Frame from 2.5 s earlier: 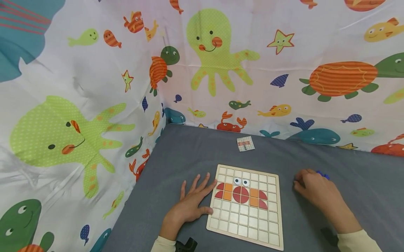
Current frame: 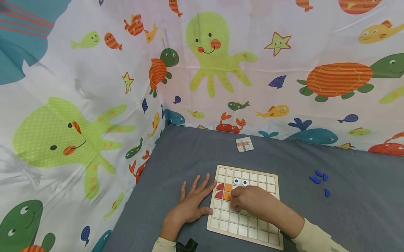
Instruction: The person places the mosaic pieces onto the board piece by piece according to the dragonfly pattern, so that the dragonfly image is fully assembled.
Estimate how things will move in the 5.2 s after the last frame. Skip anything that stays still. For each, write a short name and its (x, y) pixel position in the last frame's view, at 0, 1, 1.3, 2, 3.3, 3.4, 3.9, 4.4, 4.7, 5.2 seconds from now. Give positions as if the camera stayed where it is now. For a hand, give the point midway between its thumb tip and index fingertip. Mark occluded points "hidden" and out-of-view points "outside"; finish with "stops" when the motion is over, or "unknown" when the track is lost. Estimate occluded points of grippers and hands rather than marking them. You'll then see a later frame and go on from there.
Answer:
blue semicircle mosaic piece: (328, 193) (328, 193) (328, 193) (328, 193) (328, 193) (328, 193) (326, 190) (320, 189) (298, 191) (253, 205)
right hand: (238, 209) (237, 210) (238, 210) (251, 211) (325, 196) (326, 196) (328, 194) (321, 193) (299, 197) (257, 209)

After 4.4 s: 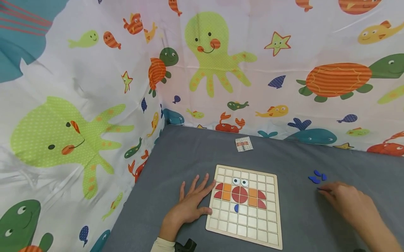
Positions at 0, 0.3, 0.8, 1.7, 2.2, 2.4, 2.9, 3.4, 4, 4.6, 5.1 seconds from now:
blue semicircle mosaic piece: (319, 189) (297, 191) (252, 205) (239, 208) hidden hidden hidden (241, 208) stops
right hand: (320, 193) (298, 197) (256, 209) (244, 210) (243, 212) (242, 212) (242, 212) (245, 211) (265, 197) (301, 188) (315, 183)

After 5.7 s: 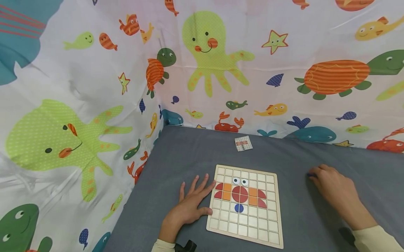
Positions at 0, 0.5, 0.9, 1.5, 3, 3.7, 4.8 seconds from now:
blue semicircle mosaic piece: (309, 175) (302, 171) (301, 173) (298, 179) (236, 218) stops
right hand: (309, 177) (304, 174) (302, 176) (296, 179) (235, 216) (236, 218) (243, 223)

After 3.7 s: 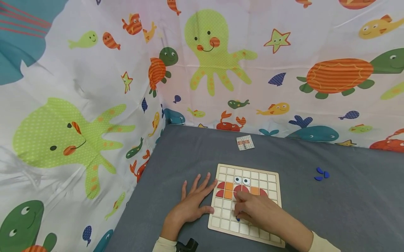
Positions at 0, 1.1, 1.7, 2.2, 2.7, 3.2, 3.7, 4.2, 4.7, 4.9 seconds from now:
blue semicircle mosaic piece: (319, 178) (319, 178) (319, 178) (319, 178) (319, 178) (315, 178) (311, 178) (308, 177) (302, 180) (293, 184)
right hand: (238, 217) (245, 222) (268, 206) (305, 186) (319, 182) (319, 181) (313, 175) (309, 177) (300, 182) (291, 185)

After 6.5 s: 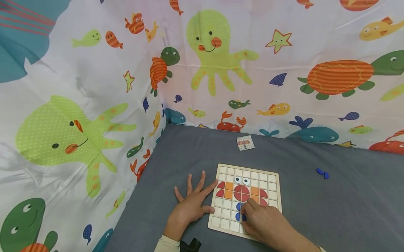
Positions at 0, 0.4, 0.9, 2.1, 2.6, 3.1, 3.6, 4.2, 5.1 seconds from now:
blue semicircle mosaic piece: (320, 171) (320, 171) (320, 171) (320, 171) (320, 171) (320, 171) (320, 171) (318, 166) (299, 171)
right hand: (244, 216) (243, 217) (244, 217) (259, 202) (290, 187) (316, 174) (319, 172) (318, 169) (298, 172)

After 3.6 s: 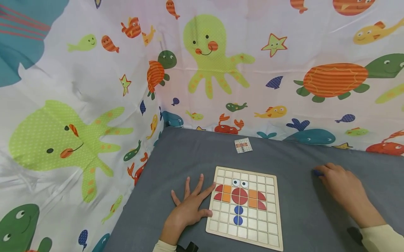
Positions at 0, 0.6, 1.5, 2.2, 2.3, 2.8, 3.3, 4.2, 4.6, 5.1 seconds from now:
blue semicircle mosaic piece: (318, 173) (316, 169) (296, 174) (248, 208) (245, 212) (235, 230) stops
right hand: (317, 175) (316, 171) (295, 174) (246, 208) (243, 213) (235, 229) (234, 229) (235, 230) stops

